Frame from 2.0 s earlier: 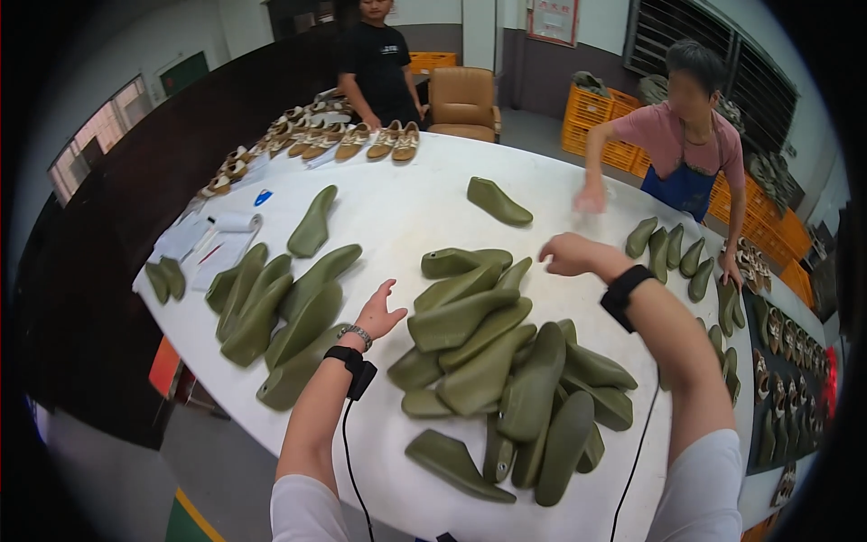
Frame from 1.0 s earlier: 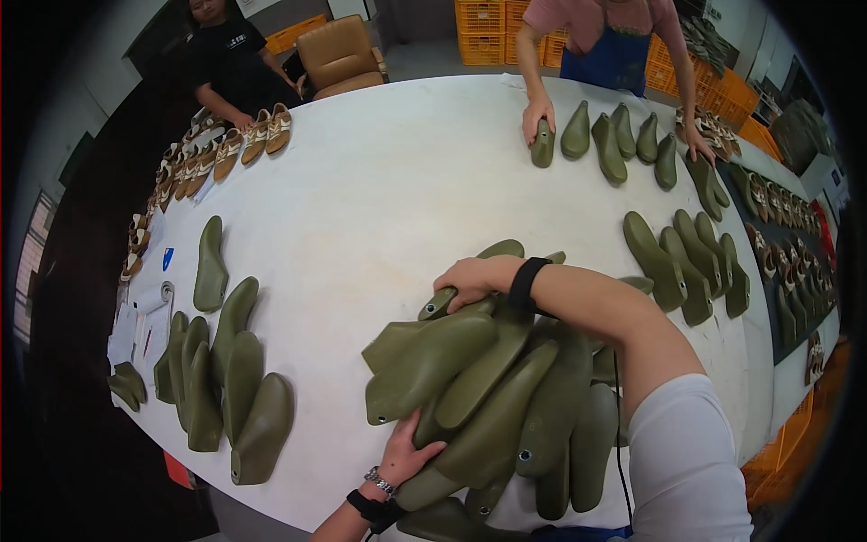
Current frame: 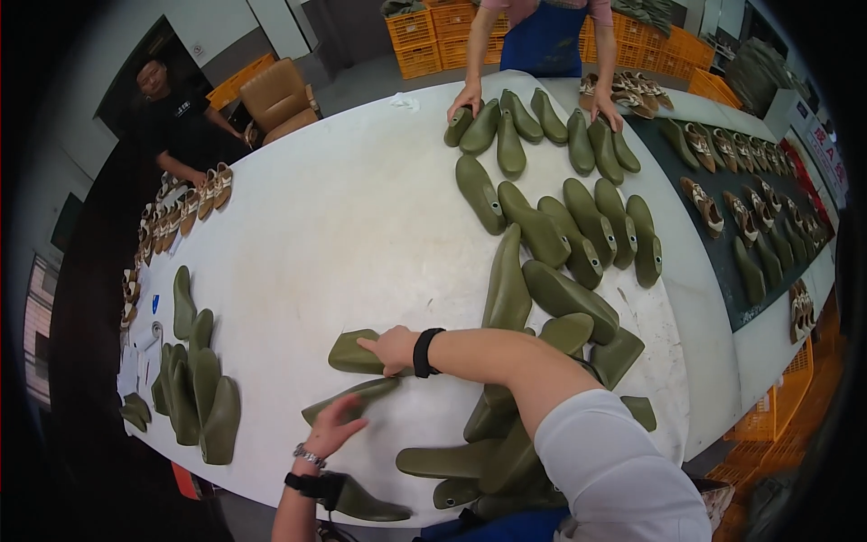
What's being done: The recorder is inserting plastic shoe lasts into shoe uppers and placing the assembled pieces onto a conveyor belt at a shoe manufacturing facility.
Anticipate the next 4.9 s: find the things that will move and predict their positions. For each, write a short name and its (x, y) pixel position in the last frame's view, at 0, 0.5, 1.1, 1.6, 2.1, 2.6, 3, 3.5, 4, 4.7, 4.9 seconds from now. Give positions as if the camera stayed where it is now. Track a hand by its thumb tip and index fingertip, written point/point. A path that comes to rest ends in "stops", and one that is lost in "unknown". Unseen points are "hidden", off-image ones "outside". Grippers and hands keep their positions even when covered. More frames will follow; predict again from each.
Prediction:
green plastic shoe last: (360, 352) (453, 215) (453, 215) (453, 215) (453, 215) (453, 215) (453, 215) hidden hidden hidden hidden
green plastic shoe last: (352, 398) (369, 387) (411, 239) (442, 124) stops
green plastic shoe last: (366, 501) (366, 501) (366, 501) (366, 501) (366, 501) (366, 501) (366, 501) (341, 503) (578, 527) (730, 385) (732, 375)
green plastic shoe last: hidden hidden (530, 478) (530, 478) (530, 478) (530, 478) (535, 452) (573, 446) (573, 446) (560, 436) (568, 448)
green plastic shoe last: (512, 432) (530, 429) (530, 429) (530, 429) (553, 433) (621, 319) (620, 327) stops
pile of green shoe lasts: (542, 393) (542, 393) (542, 393) (542, 393) (563, 392) (602, 329) stops
left hand: (367, 428)/(354, 396) (355, 421)/(332, 382) (417, 274)/(419, 276) (423, 521)/(408, 470) (499, 484)/(496, 443) (590, 391)/(582, 343) (512, 470)/(494, 447) (385, 510)/(381, 490) (516, 473)/(546, 444) (562, 481)/(549, 446) (577, 501)/(568, 467)
right hand: (388, 373)/(359, 343) (482, 235)/(465, 224) (645, 486)/(654, 465) (605, 480)/(642, 466) (612, 458)/(608, 460) (682, 362)/(669, 364) (629, 439)/(630, 419) (588, 436)/(585, 416) (604, 480)/(583, 469) (715, 399)/(729, 378) (710, 390)/(722, 364)

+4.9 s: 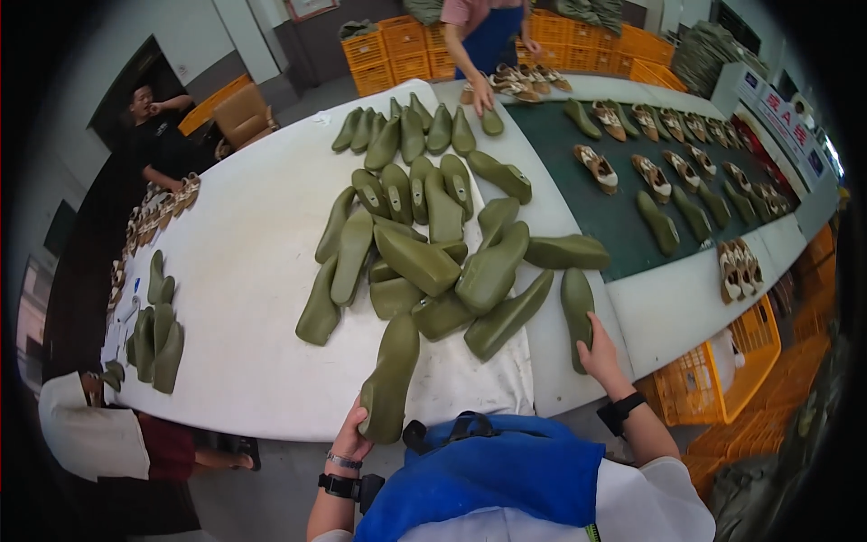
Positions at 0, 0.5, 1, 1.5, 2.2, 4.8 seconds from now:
green plastic shoe last: (578, 314) (572, 297) (567, 287) (576, 306) (646, 309) hidden
green plastic shoe last: (390, 377) (363, 250) (339, 163) (339, 163) (339, 163) hidden
green plastic shoe last: (417, 260) (417, 260) (425, 257) (403, 265) (405, 296) hidden
left hand: (363, 410)/(379, 388) (341, 248)/(359, 246) (442, 294)/(442, 259) (425, 314)/(421, 288) (392, 327)/(400, 319) (764, 367)/(773, 360)
right hand: (582, 344)/(592, 314) (577, 345)/(587, 320) (576, 335)/(587, 310) (574, 338)/(587, 313) (639, 345)/(647, 337) unknown

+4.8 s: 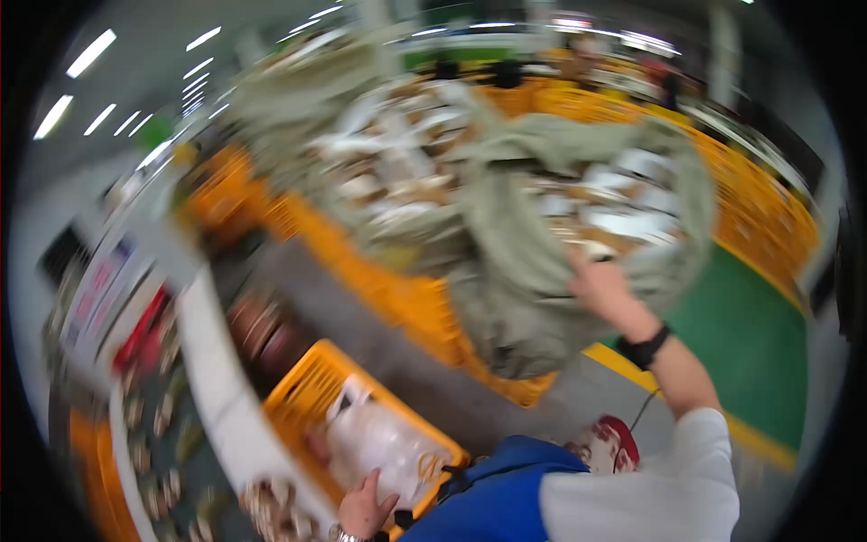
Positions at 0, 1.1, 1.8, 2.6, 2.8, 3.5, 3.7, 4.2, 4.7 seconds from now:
tan and white shoe upper: hidden (635, 263) (644, 194) hidden hidden (635, 95) (565, 67) outside outside
tan and white shoe upper: hidden hidden hidden hidden hidden (605, 143) (519, 120) outside outside
left hand: (407, 492)/(388, 465) (581, 268)/(609, 240) (631, 234)/(645, 221) (830, 340)/(833, 346) unknown
right hand: (592, 284)/(591, 256) (667, 288)/(648, 231) (669, 232)/(666, 212) (625, 218)/(632, 220) (616, 211)/(621, 206) (643, 107)/(631, 98) (587, 42)/(569, 40) outside outside

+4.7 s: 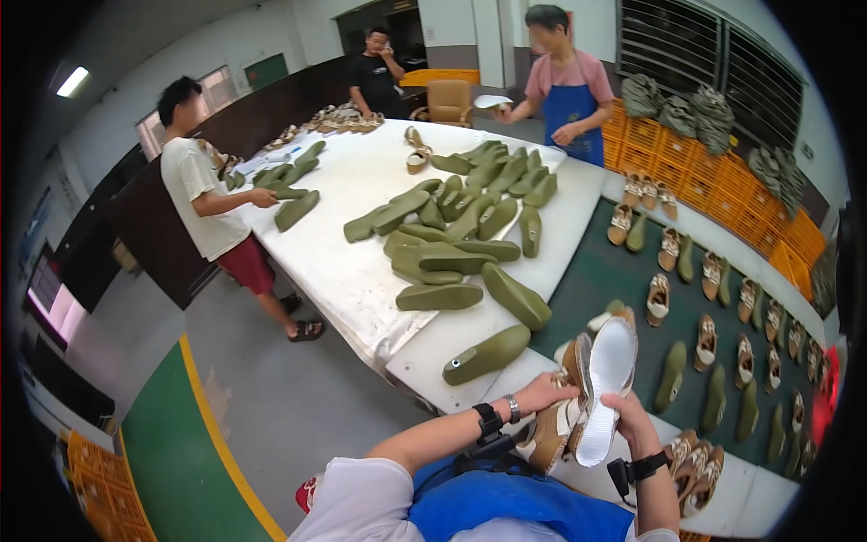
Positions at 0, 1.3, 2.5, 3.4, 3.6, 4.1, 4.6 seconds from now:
tan and white shoe upper: (573, 369) (513, 319) (503, 271) (521, 285) (535, 289) (553, 283) (546, 273)
tan and white shoe upper: (606, 386) (579, 404) (591, 398) stops
tan and white shoe upper: hidden (550, 431) hidden hidden hidden (561, 409) (561, 409)
tan and white shoe upper: (549, 436) (502, 381) (511, 390) stops
left hand: (578, 392)/(579, 387) (515, 354)/(511, 354) (506, 326)/(496, 272) (490, 308)/(499, 287) (508, 318)/(525, 287) (515, 320)/(526, 281) (508, 300)/(529, 283)
right hand: (603, 399)/(598, 375) (566, 425)/(597, 404) (528, 330)/(539, 291) (534, 320)/(546, 293) (532, 324)/(548, 297) (539, 334)/(563, 310) (536, 338)/(558, 314)

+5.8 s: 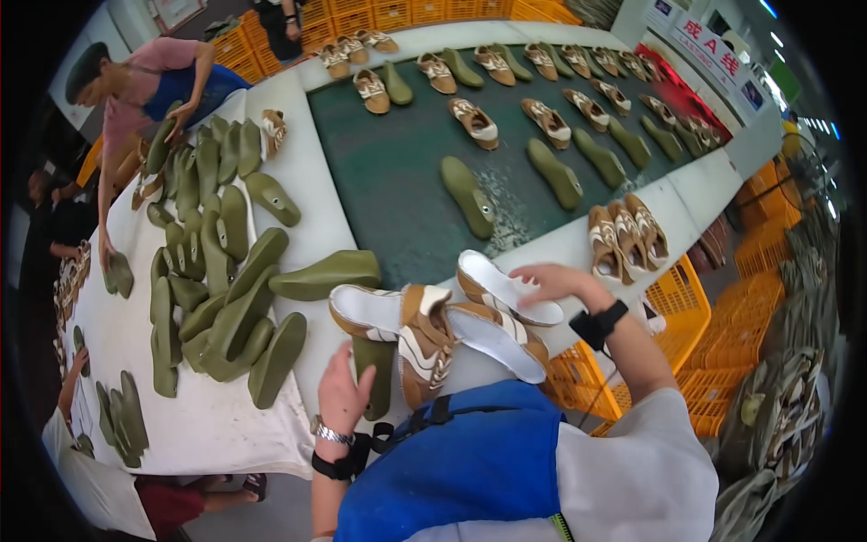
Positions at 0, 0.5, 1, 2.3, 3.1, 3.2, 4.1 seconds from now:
tan and white shoe upper: (507, 289) (517, 278) (257, 161) (228, 99) (228, 99) (228, 99) hidden
tan and white shoe upper: (496, 341) (496, 341) (499, 352) (399, 333) (297, 112) stops
tan and white shoe upper: (425, 346) (425, 346) (425, 346) (425, 346) (430, 334) (430, 338) (395, 277)
left hand: (369, 373)/(350, 345) (445, 315)/(479, 264) (235, 183)/(233, 192) (366, 320)/(375, 304) (402, 348)/(407, 344) (394, 343)/(407, 343) (382, 328)/(372, 304)
right hand: (522, 308)/(511, 275) (549, 271)/(538, 262) (516, 356)/(508, 317) (413, 297)/(399, 275) (476, 299)/(462, 281) (476, 297)/(462, 273) (446, 316)/(452, 305)

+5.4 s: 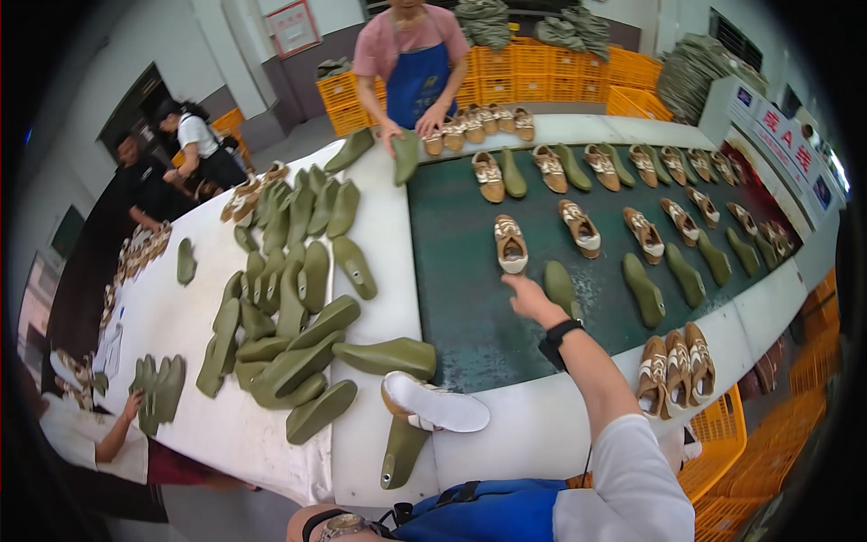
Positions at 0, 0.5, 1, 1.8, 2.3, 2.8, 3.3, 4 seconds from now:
tan and white shoe upper: (433, 405) (404, 414) (477, 431) (497, 415) stops
tan and white shoe upper: hidden hidden hidden hidden (190, 389) (207, 391) (195, 407) (177, 417)
tan and white shoe upper: hidden hidden hidden (168, 409) (168, 409) (168, 409) (206, 384) (175, 356)
left hand: outside (357, 486)/(345, 461) (287, 510)/(287, 508) (261, 505)/(252, 503) (180, 445)/(171, 439) (195, 423)/(189, 413) (172, 430)/(167, 411) (116, 375)/(114, 371)
right hand: (515, 298)/(502, 279) (449, 422)/(436, 382) (498, 409)/(487, 386) (281, 488)/(277, 479) (247, 462)/(244, 447) (213, 377)/(235, 394) (225, 398)/(226, 385) (189, 409)/(200, 409)

